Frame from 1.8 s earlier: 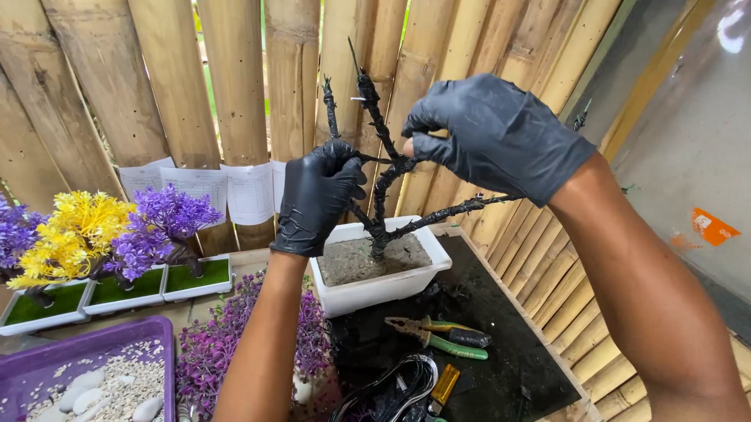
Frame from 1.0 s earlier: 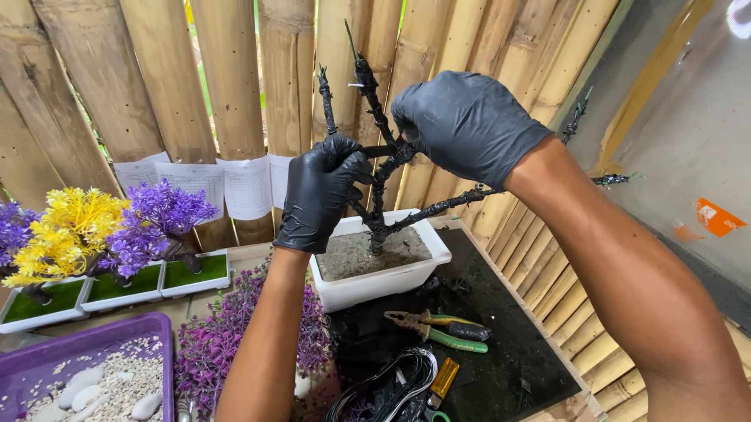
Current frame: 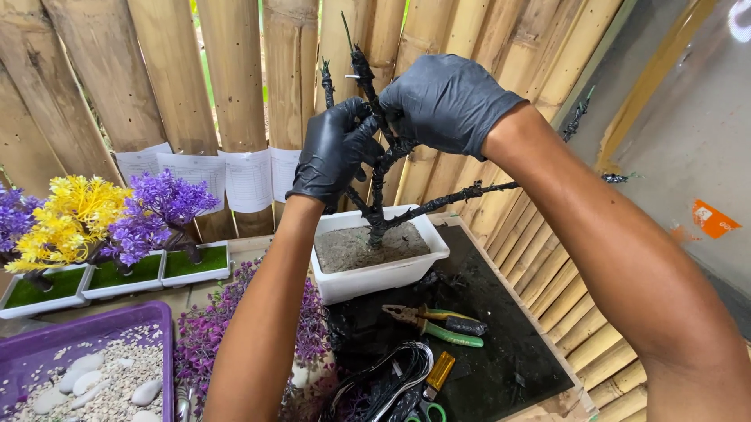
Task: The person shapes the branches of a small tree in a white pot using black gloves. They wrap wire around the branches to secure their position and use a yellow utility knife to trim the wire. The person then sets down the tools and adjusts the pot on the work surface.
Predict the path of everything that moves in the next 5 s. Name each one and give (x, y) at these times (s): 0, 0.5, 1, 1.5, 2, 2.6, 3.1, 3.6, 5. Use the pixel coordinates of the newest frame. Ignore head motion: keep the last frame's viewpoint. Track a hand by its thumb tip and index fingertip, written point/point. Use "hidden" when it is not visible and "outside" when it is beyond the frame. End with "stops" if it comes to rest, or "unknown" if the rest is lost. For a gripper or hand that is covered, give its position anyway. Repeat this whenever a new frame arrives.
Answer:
black plastic wrapping strip: (375, 111) (372, 115) (368, 119) (365, 123) (371, 126) (401, 130) (399, 127) (401, 128) (414, 119)
black-wrapped wire tree: (379, 172) (381, 174) (381, 173) (386, 177) (383, 171) (392, 157) (394, 160) (395, 160) (412, 158)
left hand: (379, 118)/(381, 125) (379, 117)/(382, 126) (378, 110)/(388, 99) (387, 157)/(371, 144) (393, 146)/(396, 146) (395, 146)/(398, 156) (399, 147)/(393, 156) (402, 144)/(395, 150) (413, 142)/(410, 149)
right hand: (405, 119)/(401, 122) (407, 123)/(399, 121) (399, 126)/(381, 136) (400, 129)/(398, 126) (410, 125)/(408, 123) (421, 100)/(424, 97) (416, 97)/(413, 102) (427, 109)/(410, 116) (443, 93)/(436, 101)

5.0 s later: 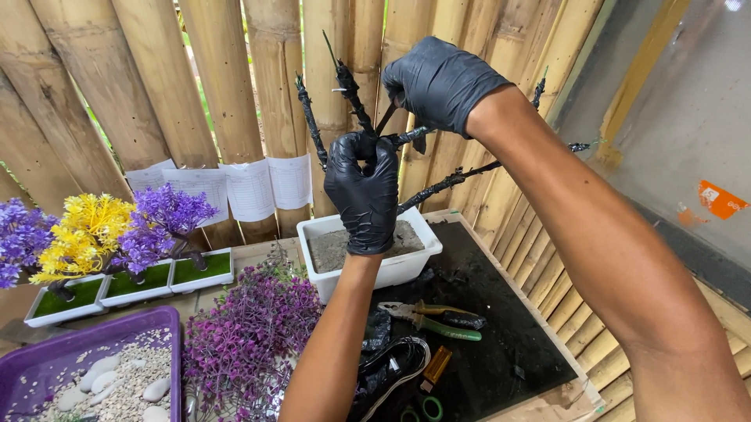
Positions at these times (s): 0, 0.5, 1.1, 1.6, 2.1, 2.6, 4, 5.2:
black plastic wrapping strip: (386, 118) (388, 116) (387, 115) (392, 141) (404, 156) (380, 166) (396, 118) (348, 183)
black-wrapped wire tree: (378, 156) (375, 156) (375, 156) (373, 156) (372, 172) (368, 175) (372, 167) (373, 175)
left hand: (378, 141)/(375, 148) (376, 139)/(375, 152) (372, 138)/(372, 148) (369, 141)/(373, 150) (377, 141)/(381, 128) (379, 144)/(378, 131) (365, 139)/(357, 136) (384, 145)/(379, 131)
right hand: (411, 91)/(405, 100) (407, 89)/(408, 92) (412, 86)/(416, 95) (418, 120)/(422, 125) (419, 163)/(423, 166) (372, 191)/(376, 181) (432, 106)/(445, 113) (328, 216)/(341, 212)

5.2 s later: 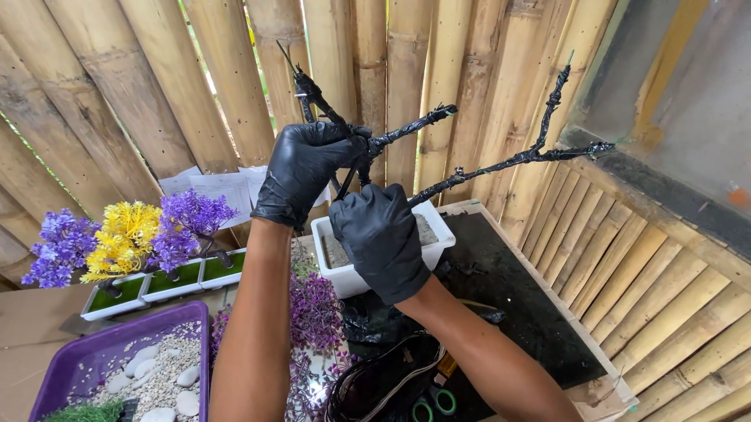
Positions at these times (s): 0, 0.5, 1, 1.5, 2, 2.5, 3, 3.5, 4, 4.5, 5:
black plastic wrapping strip: (347, 182) (350, 183) (339, 205) (367, 122) (367, 130) (397, 125) (400, 155) (402, 156) (399, 162) (402, 158) (411, 152)
black-wrapped wire tree: (365, 172) (362, 174) (361, 171) (364, 171) (363, 167) (373, 169) (379, 168) (373, 172) (371, 178) (375, 171) (376, 171)
left hand: (373, 142)/(369, 129) (366, 161)/(357, 142) (358, 149)/(355, 141) (360, 128)/(364, 128) (362, 119)/(364, 116) (390, 154)/(370, 128) (394, 147)/(383, 133) (395, 148)/(384, 135) (386, 157)/(371, 147) (395, 153)/(385, 140) (395, 145)/(378, 145)
right hand: (329, 214)/(341, 210) (321, 205)/(328, 195) (346, 199)/(358, 198) (370, 116)/(358, 102) (358, 132)/(356, 122) (399, 129)/(411, 134) (403, 157)/(411, 168) (407, 159)/(415, 165) (404, 160)/(413, 175) (411, 169)/(420, 173) (411, 152)/(424, 163)

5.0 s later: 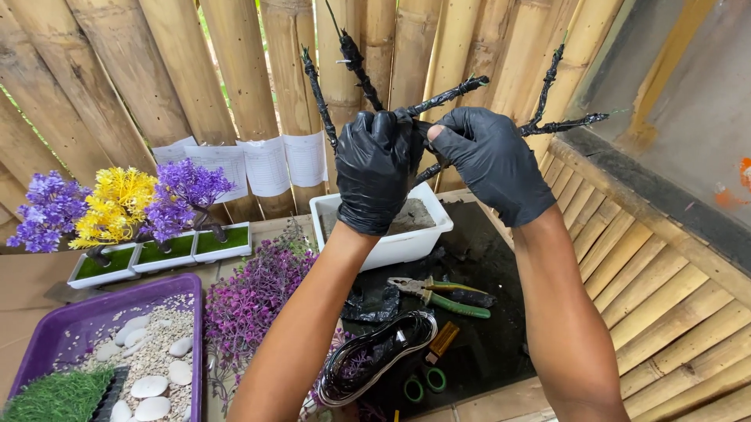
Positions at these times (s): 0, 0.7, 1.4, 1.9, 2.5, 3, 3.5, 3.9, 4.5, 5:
black plastic wrapping strip: (422, 129) (406, 145) (369, 137) (374, 132) (381, 111) (377, 113) (378, 113) (380, 117) (387, 130) (397, 137)
black-wrapped wire tree: (388, 145) (392, 146) (372, 143) (380, 146) (372, 148) (372, 148) (373, 146) (374, 148) (373, 151) (380, 151)
left hand: (410, 120)/(392, 119) (409, 130)/(403, 111) (366, 113)/(374, 106) (365, 108)/(368, 94) (363, 96)/(367, 93) (366, 101)/(366, 86) (367, 100)/(362, 86) (359, 104)/(363, 80) (373, 112)/(379, 95) (398, 124)/(381, 100)
right hand: (424, 129)/(435, 142) (406, 111)/(419, 128) (473, 80)/(472, 65) (391, 93)/(380, 91) (388, 111)/(377, 107) (377, 111)/(374, 107) (381, 105)/(363, 105) (375, 96)/(367, 97) (383, 133)/(394, 122) (385, 146)/(394, 128)

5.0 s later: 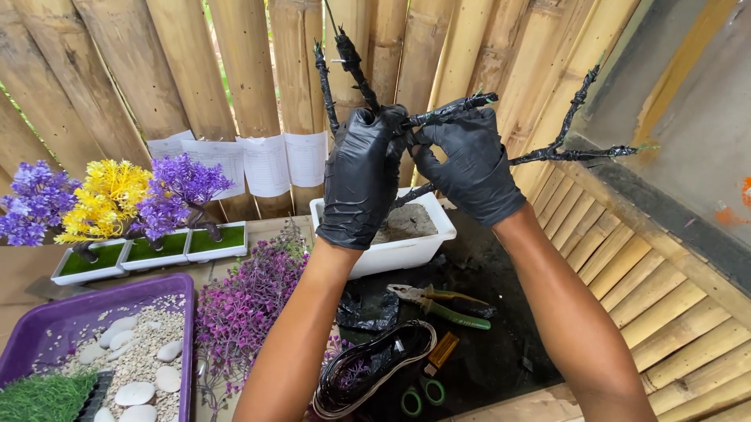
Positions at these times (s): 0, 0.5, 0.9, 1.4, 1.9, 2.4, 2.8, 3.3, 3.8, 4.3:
black plastic wrapping strip: (411, 138) (414, 140) (410, 145) (411, 158) (415, 163) (410, 159) (406, 139) (410, 119) (375, 128) hidden
left hand: (414, 125)/(396, 99) (403, 147)/(408, 109) (405, 145)/(403, 116) (406, 140)/(397, 116) (403, 131)/(398, 108) (414, 138)/(399, 107) (403, 135)/(397, 108) (401, 131)/(398, 108) (403, 140)/(385, 131) (412, 143)/(384, 121)
right hand: (398, 147)/(407, 129) (414, 140)/(416, 136) (402, 152)/(413, 150) (405, 153)/(414, 146) (404, 163)/(427, 150) (402, 155)/(411, 144) (413, 148)/(410, 140) (414, 131)/(427, 123) (377, 119)/(395, 113) (369, 121)/(394, 121)

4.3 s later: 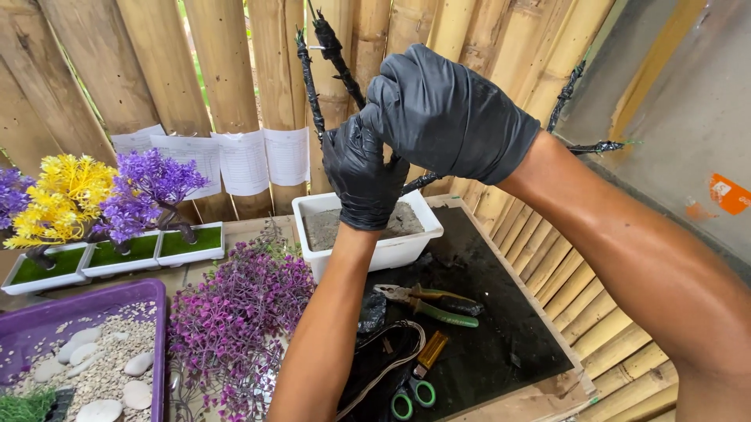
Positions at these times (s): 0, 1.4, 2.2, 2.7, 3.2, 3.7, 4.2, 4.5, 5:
black plastic wrapping strip: hidden (375, 97) (392, 110) (406, 117) (409, 118) (406, 124) (406, 120) stops
left hand: (405, 135)/(376, 112) (389, 123)/(383, 105) (393, 116)/(392, 95) (397, 116)/(397, 99) (414, 119)/(399, 101) (406, 121)/(402, 100) (403, 117)/(402, 94) (402, 119)/(399, 91) (394, 118)/(398, 101)
right hand: (363, 109)/(388, 110) (390, 82)/(385, 76) (421, 42)/(422, 44) (408, 135)/(416, 112) (403, 113)/(403, 110) (408, 111)/(418, 109) (400, 119)/(406, 120) stops

